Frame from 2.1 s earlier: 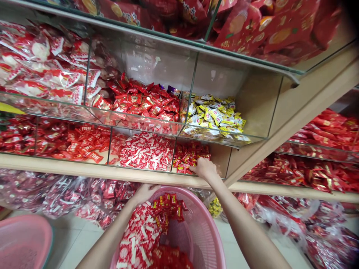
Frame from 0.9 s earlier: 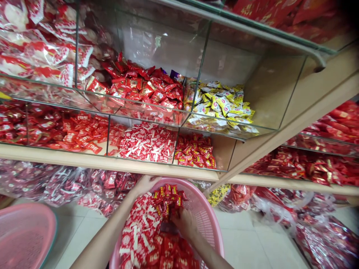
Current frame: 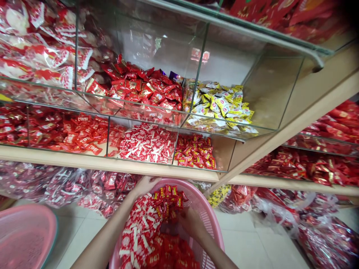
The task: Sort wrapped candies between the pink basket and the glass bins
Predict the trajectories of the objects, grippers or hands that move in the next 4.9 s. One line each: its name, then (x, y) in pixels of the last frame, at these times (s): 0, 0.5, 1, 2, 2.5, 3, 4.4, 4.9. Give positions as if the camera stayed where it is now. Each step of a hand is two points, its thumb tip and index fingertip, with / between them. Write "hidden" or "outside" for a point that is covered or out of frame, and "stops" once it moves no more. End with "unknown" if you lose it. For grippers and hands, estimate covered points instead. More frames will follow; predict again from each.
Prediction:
handful of red-and-yellow wrapped candies: (181, 211) (182, 201) hidden hidden hidden hidden hidden hidden
right hand: (181, 213)/(181, 218) (190, 202)/(186, 200) unknown

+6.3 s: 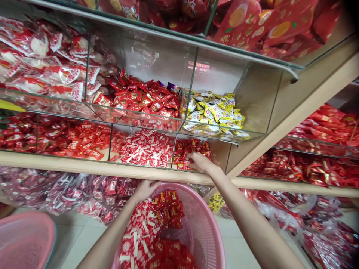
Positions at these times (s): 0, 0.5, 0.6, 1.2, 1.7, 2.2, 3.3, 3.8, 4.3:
handful of red-and-yellow wrapped candies: (191, 160) (192, 159) (192, 159) (183, 158) (183, 156) (182, 201) (181, 215) (180, 212) (179, 209)
right hand: (190, 165)/(187, 162) (192, 166)/(191, 164) (192, 164)/(192, 163) (182, 161)/(183, 161) (182, 158)/(182, 157) (184, 204)/(186, 197) (183, 219)/(184, 219) unknown

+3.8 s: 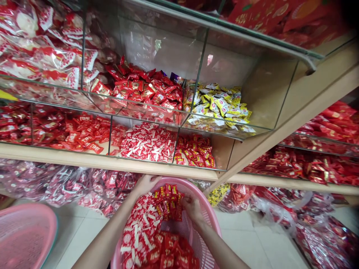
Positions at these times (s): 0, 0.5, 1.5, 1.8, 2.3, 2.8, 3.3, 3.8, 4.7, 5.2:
handful of red-and-yellow wrapped candies: hidden hidden (203, 148) (202, 148) (203, 149) (203, 150) (184, 182) (169, 209) (173, 208) (169, 210)

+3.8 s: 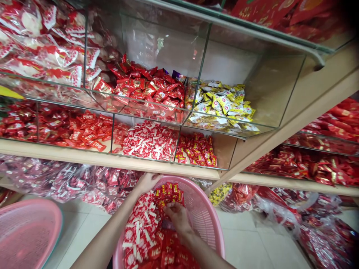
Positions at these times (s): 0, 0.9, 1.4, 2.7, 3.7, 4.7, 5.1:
right hand: (164, 206)/(168, 208) (170, 205)/(173, 207) (167, 206)/(172, 206) (165, 207)/(163, 211) (163, 204)/(164, 206) (168, 219)/(166, 219) (165, 222)/(164, 223)

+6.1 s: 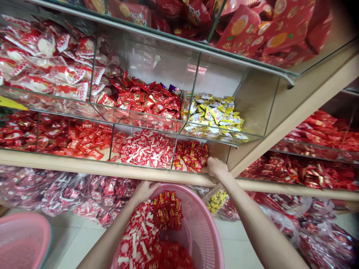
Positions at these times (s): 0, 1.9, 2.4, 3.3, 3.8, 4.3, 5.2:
handful of red-and-yellow wrapped candies: (206, 162) (198, 163) (185, 199) (182, 197) (172, 212) (164, 211) hidden
right hand: (205, 171)/(208, 166) (196, 161)/(203, 162) (183, 198)/(187, 207) (181, 195)/(184, 206) (171, 211)/(176, 218) (164, 212)/(172, 217) (174, 191)/(178, 201)

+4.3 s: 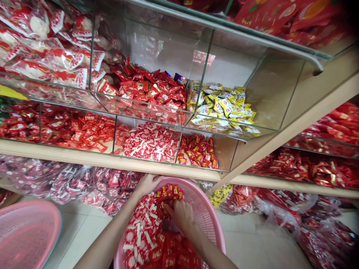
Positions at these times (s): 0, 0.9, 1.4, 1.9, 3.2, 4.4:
pink plastic basket: (170, 229) (171, 226) (172, 220) (173, 219) (172, 223) (171, 223)
handful of red-and-yellow wrapped candies: hidden hidden (196, 145) (197, 145) (199, 152) (184, 193)
right hand: (166, 204)/(175, 209) (177, 184)/(181, 194) (192, 144)/(200, 148) (193, 147)/(200, 148) (196, 154)/(199, 153) (185, 194)/(187, 194)

